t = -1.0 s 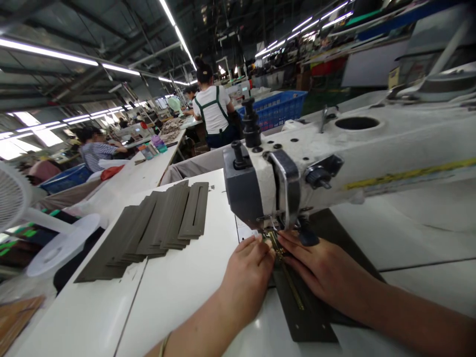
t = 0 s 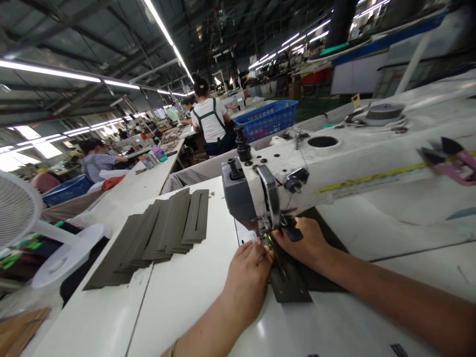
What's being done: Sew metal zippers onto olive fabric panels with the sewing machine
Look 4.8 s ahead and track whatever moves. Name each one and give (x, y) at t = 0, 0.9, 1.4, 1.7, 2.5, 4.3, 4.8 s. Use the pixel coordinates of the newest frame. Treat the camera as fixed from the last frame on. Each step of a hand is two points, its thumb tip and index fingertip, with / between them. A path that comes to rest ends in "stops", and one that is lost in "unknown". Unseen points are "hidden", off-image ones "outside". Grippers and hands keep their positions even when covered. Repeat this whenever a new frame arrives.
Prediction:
olive fabric panel with zipper and slotted facing: (305, 258) (311, 248) (307, 237) (303, 242) (295, 232) (339, 262) (323, 272)
left hand: (270, 261)/(278, 256) (268, 266)/(279, 265) (264, 255)/(273, 249) (273, 275)/(272, 261) (263, 247)/(263, 254) (263, 256)/(281, 259) (331, 324)/(343, 305)

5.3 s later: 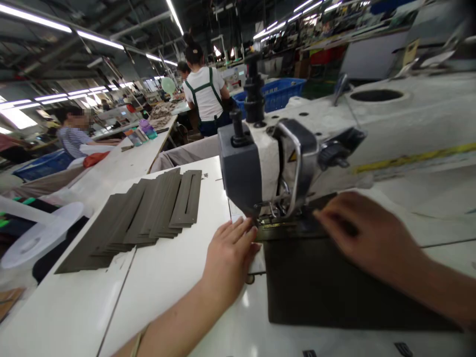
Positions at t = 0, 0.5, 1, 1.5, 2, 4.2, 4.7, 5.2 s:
olive fabric panel with zipper and slotted facing: (335, 273) (327, 262) (321, 256) (319, 252) (322, 254) hidden hidden hidden
left hand: (257, 244)/(261, 237) (258, 242)/(266, 239) (260, 235)/(263, 238) stops

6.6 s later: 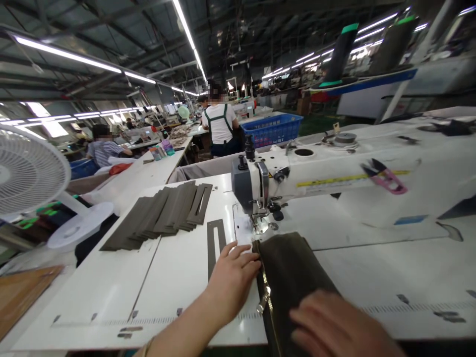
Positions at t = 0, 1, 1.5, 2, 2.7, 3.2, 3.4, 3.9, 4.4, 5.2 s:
olive fabric panel with metal zipper: (294, 283) (316, 276) (307, 275) (307, 278) (306, 275) (311, 271) (313, 279) (308, 277) (309, 260) (310, 264)
olive slotted facing strip: (216, 250) (216, 250) (216, 250) (216, 250) (231, 289) (229, 270) (269, 289) (271, 280) (270, 265) (273, 266)
left hand: (264, 276)/(265, 266) (293, 316)/(268, 246) (294, 317)/(267, 243) (290, 326)/(274, 263) (222, 354)/(236, 288) (220, 252)/(230, 246) (248, 261)/(256, 248) (260, 255)/(264, 253) (262, 253)/(264, 247) (258, 252)/(266, 247)

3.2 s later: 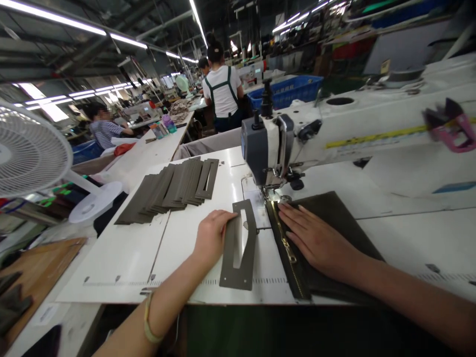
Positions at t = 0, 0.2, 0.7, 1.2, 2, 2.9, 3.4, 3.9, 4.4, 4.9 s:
olive fabric panel with metal zipper: (327, 243) (330, 250) (325, 248) (326, 232) (327, 236) (315, 218) (314, 218) (316, 223) (317, 229) (314, 225)
olive slotted facing strip: (239, 243) (284, 261) (284, 251) (283, 237) (286, 238) (278, 225) (279, 226) (282, 232) (285, 238) (281, 233)
left hand: (229, 226)/(239, 220) (260, 234)/(269, 221) (271, 228)/(275, 226) (274, 226)/(275, 220) (269, 225)/(277, 221) (269, 213)/(274, 213) stops
right hand: (289, 234)/(277, 215) (291, 237)/(276, 218) (295, 237)/(275, 216) (279, 230)/(267, 208) (286, 231)/(274, 207) (289, 221)/(271, 199) (290, 220)/(271, 199) (290, 221)/(271, 206) (288, 220)/(270, 208) (289, 218)/(271, 204)

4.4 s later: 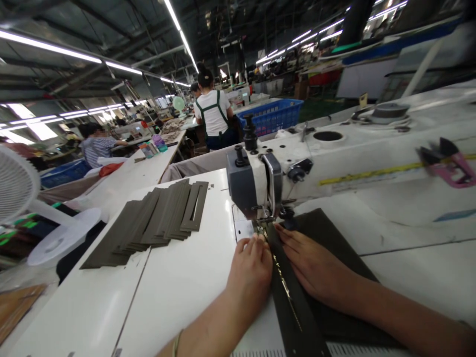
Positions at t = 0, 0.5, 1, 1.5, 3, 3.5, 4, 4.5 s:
olive fabric panel with metal zipper: (324, 273) (319, 267) (326, 271) (328, 266) (305, 242) stops
olive slotted facing strip: (286, 286) (282, 278) (280, 269) (282, 265) (276, 245) stops
left hand: (267, 252)/(271, 247) (266, 248)/(268, 246) (264, 258)/(271, 252) (270, 260)/(272, 258) (263, 254)/(271, 246) (271, 251)/(274, 246) (271, 250)/(273, 250) (268, 254)/(272, 249)
right hand: (288, 259)/(267, 242) (290, 257)/(268, 240) (305, 329)/(284, 321) (304, 322)/(285, 317) (278, 231)/(275, 237) (280, 229)/(279, 234) (279, 223)/(279, 226) (281, 224)/(276, 228)

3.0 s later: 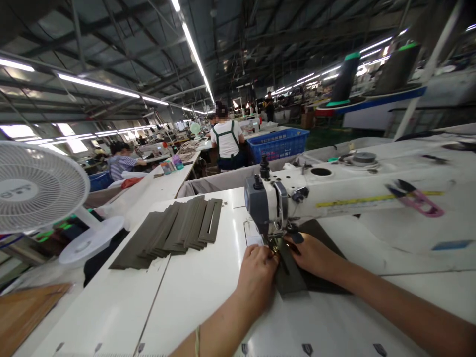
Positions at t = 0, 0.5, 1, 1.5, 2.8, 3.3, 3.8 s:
olive fabric panel with metal zipper: (312, 258) (315, 259) (315, 257) (315, 258) (312, 243) (308, 244) (308, 241)
olive slotted facing strip: (286, 260) (290, 262) (289, 263) (287, 261) (280, 248) (278, 249) (279, 245)
left hand: (274, 267)/(282, 260) (281, 265)/(284, 260) (282, 263)/(283, 265) (279, 267)/(282, 263) (273, 253)/(276, 253) (270, 260)/(275, 259) (270, 254)/(273, 255)
right hand: (288, 247)/(285, 253) (290, 246)/(289, 251) (288, 240)/(288, 243) (290, 241)/(286, 245) (290, 256)/(277, 256) (295, 256)/(286, 263) (294, 250)/(286, 256)

